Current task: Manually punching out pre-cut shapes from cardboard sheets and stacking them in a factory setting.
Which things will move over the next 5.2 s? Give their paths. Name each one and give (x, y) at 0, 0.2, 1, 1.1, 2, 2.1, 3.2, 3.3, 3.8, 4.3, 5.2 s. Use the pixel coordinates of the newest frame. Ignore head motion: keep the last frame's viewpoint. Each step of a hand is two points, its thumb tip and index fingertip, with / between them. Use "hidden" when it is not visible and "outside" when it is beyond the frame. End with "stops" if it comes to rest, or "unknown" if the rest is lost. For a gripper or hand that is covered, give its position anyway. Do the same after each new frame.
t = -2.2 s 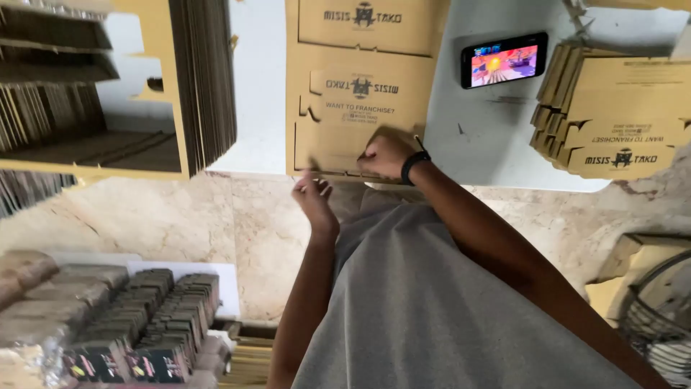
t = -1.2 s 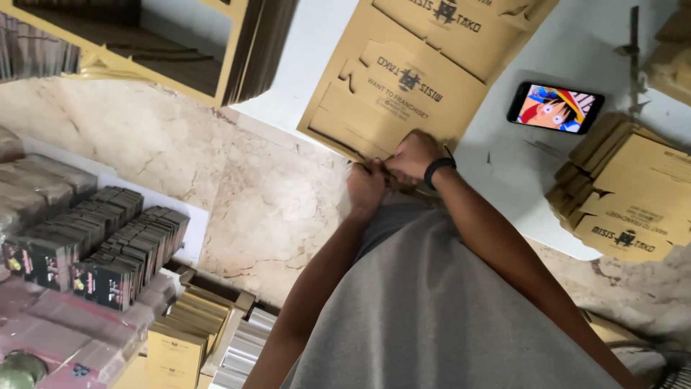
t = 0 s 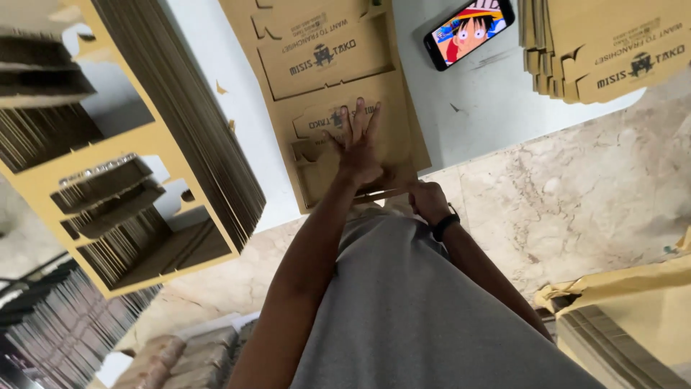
left hand: (371, 168)/(377, 105) (384, 171)/(380, 107) (377, 110)/(328, 76) (375, 111)/(326, 76) (379, 105)/(314, 72) (379, 103)/(313, 73) (377, 110)/(308, 74) (381, 117)/(314, 76) (390, 124)/(321, 87) (388, 128)/(325, 87) (389, 120)/(323, 87)
right hand: (407, 184)/(410, 202) (411, 171)/(411, 190) (384, 118)/(404, 112) (382, 114)/(404, 110) (395, 106)/(401, 100) (397, 108)/(402, 102) (402, 131)/(407, 125) (405, 134)/(406, 126) (409, 132)/(408, 127) (402, 137)/(403, 128) (394, 142)/(413, 151)

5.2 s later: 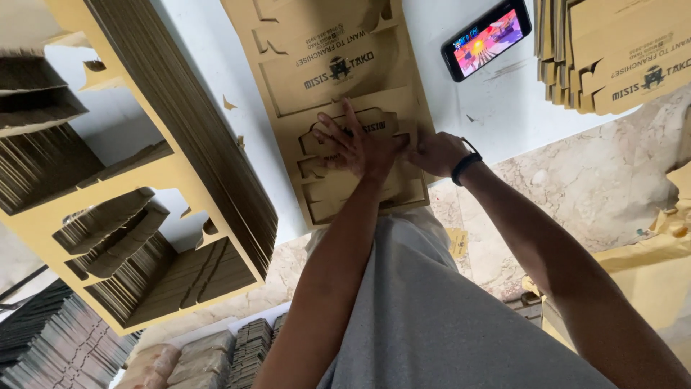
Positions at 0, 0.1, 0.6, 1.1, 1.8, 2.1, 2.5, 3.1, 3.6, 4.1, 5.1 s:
left hand: (407, 134)/(340, 101) (408, 134)/(339, 100) (393, 140)/(340, 102) (399, 134)/(337, 101) (398, 140)/(338, 99) (390, 137)/(337, 97) (393, 143)/(340, 99) (385, 124)/(332, 101) (382, 124)/(330, 101) (343, 141)/(302, 115) (311, 143)/(280, 116)
right hand: (409, 154)/(426, 161) (409, 155)/(424, 155) (408, 151)/(427, 156) (402, 152)/(424, 164) (401, 150)/(417, 160) (407, 140)/(401, 150) (408, 145)/(415, 161) (392, 122)/(399, 135) (401, 115)/(393, 130) (407, 118)/(395, 136) (395, 130)/(386, 138)

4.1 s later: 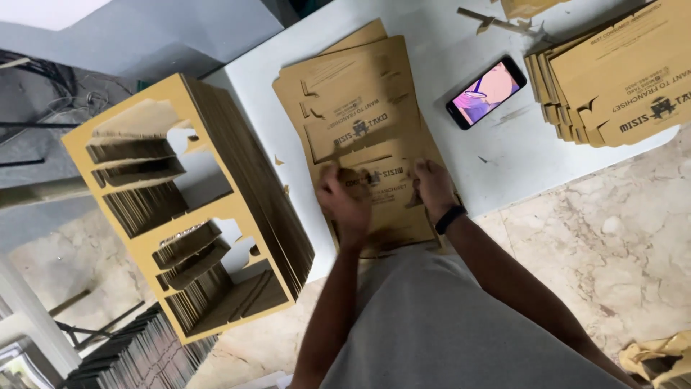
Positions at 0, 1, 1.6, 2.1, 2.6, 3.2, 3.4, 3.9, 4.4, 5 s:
die-cut cardboard sheet frames: (367, 153) (370, 158) (391, 179) (451, 239) (443, 264) (161, 330) (133, 345) (35, 319) (200, 210) (205, 207)
left hand: (369, 184)/(335, 164) (343, 187)/(319, 167) (347, 219)/(333, 190) (415, 305)/(405, 273) (392, 329)/(352, 293) outside/(38, 374) outside/(37, 369) outside (168, 241)/(156, 221) (169, 238)/(164, 216)
right hand: (417, 160)/(409, 176) (417, 174)/(410, 182) (453, 173)/(434, 185) (537, 203)/(525, 205) (515, 225)/(523, 190) (297, 271)/(284, 226) (257, 308)/(230, 277) (176, 280)/(140, 249) (257, 205)/(250, 173) (257, 206)/(257, 173)

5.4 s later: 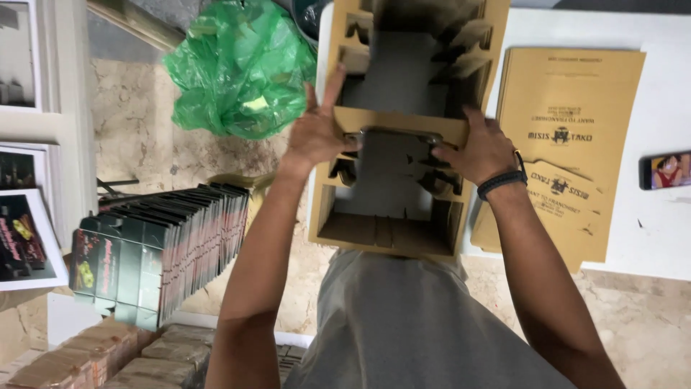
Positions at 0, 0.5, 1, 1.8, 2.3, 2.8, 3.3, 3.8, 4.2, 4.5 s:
bundle of printed box blanks: (547, 211) (547, 211) (540, 213) (559, 246) outside (690, 264) outside outside stops
left hand: (363, 148)/(334, 64) (464, 260)/(465, 230) (495, 223)/(480, 218) (526, 248)/(525, 243) outside outside (506, 249)/(468, 228) (486, 254)/(466, 239) (490, 243)/(469, 239) (507, 246)/(491, 241)
right hand: (434, 150)/(466, 106) (549, 250)/(571, 244) (562, 248)/(588, 242) (618, 243)/(609, 230) outside outside outside outside (663, 285)/(659, 300) (660, 276)/(658, 288)

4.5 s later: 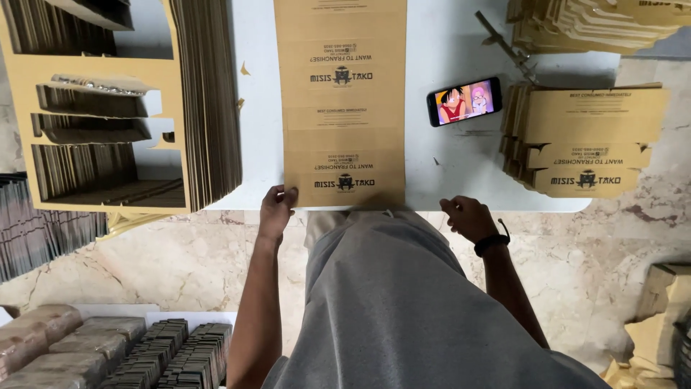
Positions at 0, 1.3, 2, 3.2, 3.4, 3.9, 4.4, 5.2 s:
bundle of printed cardboard sheets: (342, 89) (342, 89) (340, 95) (360, 97) (359, 99) (339, 97) (345, 111) (333, 124)
left hand: (296, 189)/(292, 186) (298, 189)/(288, 189) (286, 190)/(282, 186) (323, 195)/(314, 194) (316, 190)/(313, 185) (299, 173)/(289, 161) (260, 247)/(264, 228) (236, 258)/(234, 258)
right hand: (437, 203)/(445, 215) (417, 195)/(410, 189) (497, 322)/(456, 307) (410, 168)/(429, 156) (408, 166)/(415, 161) (375, 189)/(376, 190) outside (400, 19)/(404, 30)

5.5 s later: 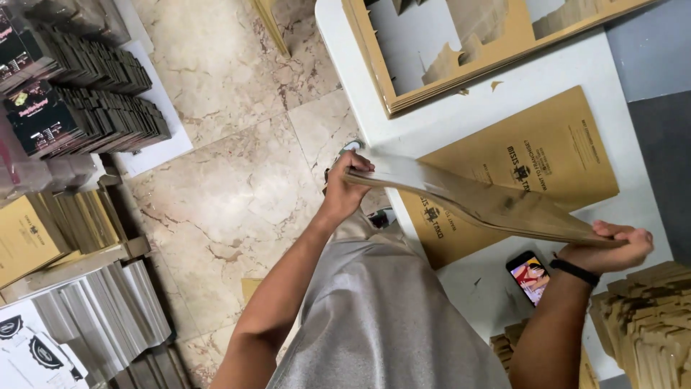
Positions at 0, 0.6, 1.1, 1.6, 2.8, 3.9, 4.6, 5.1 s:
bundle of printed cardboard sheets: (480, 205) (509, 204) (508, 214) (532, 177) (508, 173) (503, 176) (499, 173) (493, 170)
left hand: (380, 177)/(364, 173) (413, 179)/(422, 152) (370, 182)/(383, 180) (426, 191)/(425, 180) (432, 175)/(414, 175) (414, 196)/(410, 173) (394, 183)/(386, 184) (396, 195)/(387, 199)
right hand: (639, 239)/(613, 246) (643, 247)/(621, 251) (581, 236)/(591, 237) outside (446, 164)/(441, 182) (425, 201)/(420, 219) (423, 209)/(424, 229) (416, 205)/(420, 220)

